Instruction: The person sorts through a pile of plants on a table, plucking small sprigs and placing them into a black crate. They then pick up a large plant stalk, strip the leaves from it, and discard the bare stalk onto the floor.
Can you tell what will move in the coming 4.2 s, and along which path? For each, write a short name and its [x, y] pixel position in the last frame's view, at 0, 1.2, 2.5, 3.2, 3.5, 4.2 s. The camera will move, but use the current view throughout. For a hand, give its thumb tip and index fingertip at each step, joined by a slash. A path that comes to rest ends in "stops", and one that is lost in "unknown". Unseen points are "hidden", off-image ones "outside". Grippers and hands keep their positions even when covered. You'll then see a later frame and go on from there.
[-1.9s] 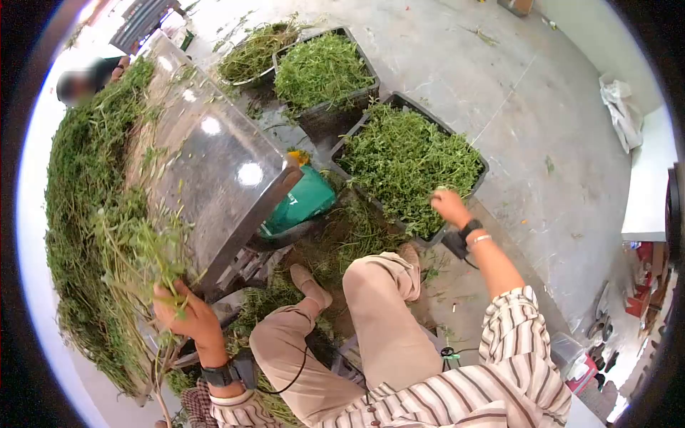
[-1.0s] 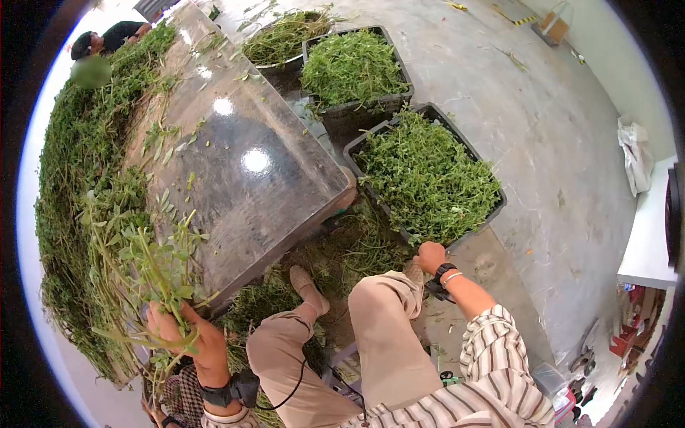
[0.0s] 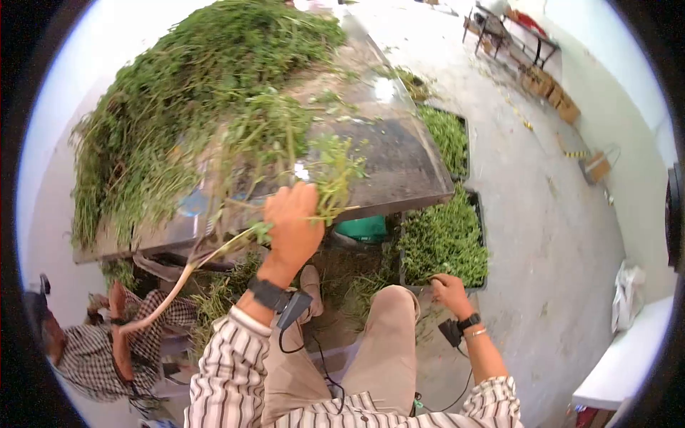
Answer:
large branching plant stalk with pale root: [257, 198] [203, 188] [187, 203] [193, 203] [193, 206] [206, 200]
left hand: [319, 207]/[314, 204] [268, 225]/[260, 213] [264, 234]/[250, 224] [271, 241]/[254, 229] [272, 240]/[250, 231] [271, 234]/[254, 230]
right hand: [435, 284]/[433, 286] [299, 406]/[293, 393] [314, 193]/[304, 193] [278, 195]/[275, 180] [271, 191]/[280, 187] [319, 171]/[319, 173]

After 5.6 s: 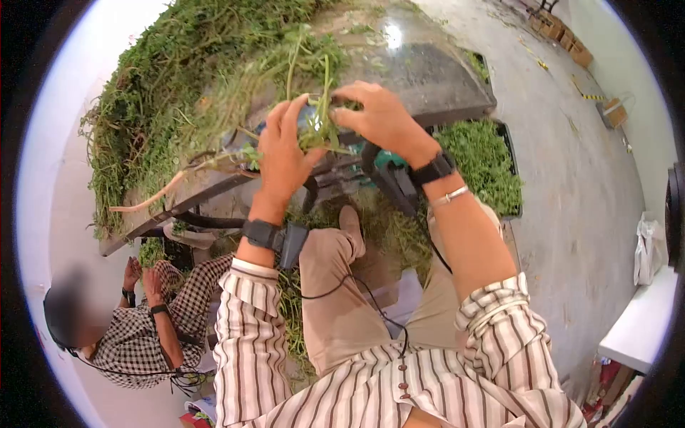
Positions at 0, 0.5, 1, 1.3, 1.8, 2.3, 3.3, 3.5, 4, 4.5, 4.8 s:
large branching plant stalk with pale root: [262, 123] [250, 124] [255, 123] [251, 124] [251, 125] [246, 128] stops
small plucked green sprigs: [347, 105] hidden hidden hidden hidden hidden [398, 98] [394, 95] [398, 105] [399, 89] [463, 83]
left hand: [318, 147]/[304, 99] [336, 129]/[293, 72] [336, 124]/[322, 94] [332, 119]/[324, 97] [332, 121]/[325, 100] [329, 122]/[326, 100] [332, 122]/[324, 108] [333, 122]/[324, 110] [327, 125]/[323, 109] stops
right hand: [336, 115]/[338, 95] [335, 117]/[335, 100] [367, 77]/[363, 68] [367, 88]/[362, 76] [375, 86]/[372, 79] [370, 78]/[368, 76] [394, 97]/[395, 93] [394, 93]/[394, 92] [391, 82]/[384, 78] [391, 73]/[387, 72] [468, 50]/[458, 51]

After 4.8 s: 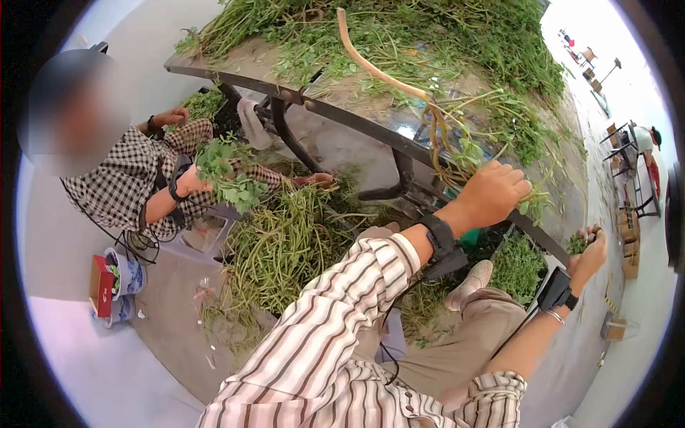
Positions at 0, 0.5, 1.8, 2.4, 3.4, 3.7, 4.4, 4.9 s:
small plucked green sprigs: [579, 243] [557, 241] [546, 240] [544, 238] [540, 237] [538, 237] hidden hidden
right hand: [598, 230]/[593, 225] [581, 216]/[576, 211] [570, 209]/[562, 207] [569, 205]/[562, 202] [566, 199]/[561, 202] [565, 198]/[560, 201] unknown

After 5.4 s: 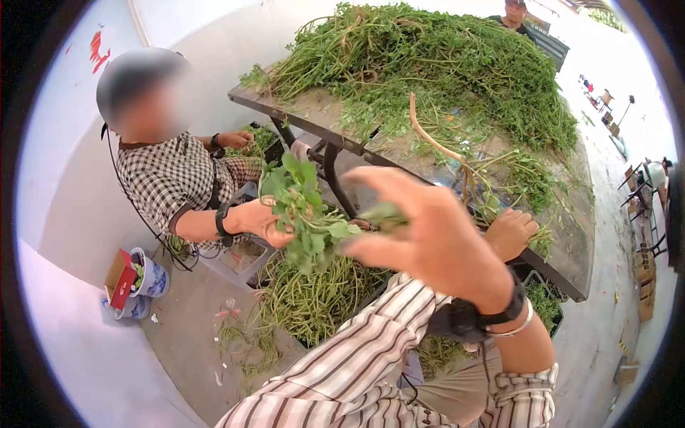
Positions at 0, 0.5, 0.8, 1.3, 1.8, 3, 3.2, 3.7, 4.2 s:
large branching plant stalk with pale root: [490, 187] [484, 180] [496, 196] [497, 200] [499, 198] [509, 201] stops
bunch of broad lobed green leaves: [303, 214] [510, 250] [549, 275] [568, 283] [567, 296] [573, 280] [573, 283] [560, 287] [556, 286]
small plucked green sprigs: [385, 217] [532, 289] [545, 322] [550, 332] [551, 336] [545, 325] stops
left hand: [524, 245]/[531, 231] [511, 219]/[510, 213] [522, 236]/[535, 226] [514, 233]/[534, 223] [518, 233]/[533, 224] [527, 254]/[546, 223] [531, 252]/[550, 240] [534, 266]/[550, 262] [528, 278]/[526, 283]
right hand: [363, 239]/[370, 190] [536, 233]/[529, 243] [561, 278]/[559, 288] [568, 297]/[566, 308] [572, 302]/[571, 293] [566, 297]/[565, 308] [565, 297]/[564, 302] [550, 302]/[546, 306] [558, 292]/[554, 300]

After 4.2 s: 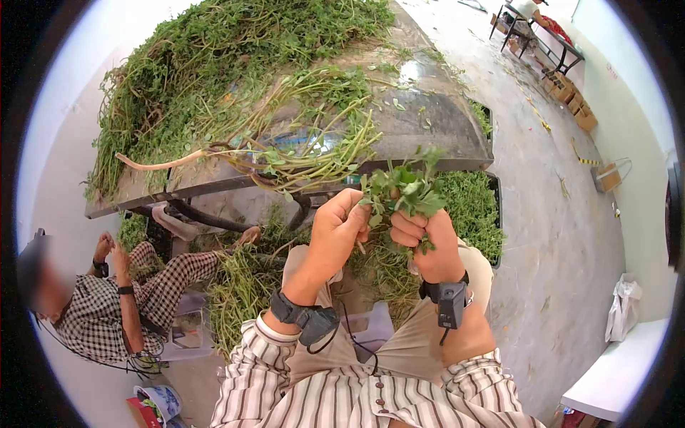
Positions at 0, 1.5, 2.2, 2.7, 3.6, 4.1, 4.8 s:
bunch of broad lobed green leaves: [405, 190] [355, 208] [360, 224] [356, 223] [352, 206] [342, 208] [330, 200]
left hand: [366, 202]/[372, 207] [331, 211]/[340, 217] [345, 215]/[346, 211] [328, 217]/[328, 212] [343, 216]/[340, 207] [335, 213]/[331, 205] [316, 210]/[317, 205]
right hand: [422, 192]/[417, 207] [387, 209]/[384, 193] [389, 199]/[383, 217] [400, 192]/[389, 200] [373, 226]/[370, 215] [379, 215]/[379, 201] [381, 215]/[376, 213]

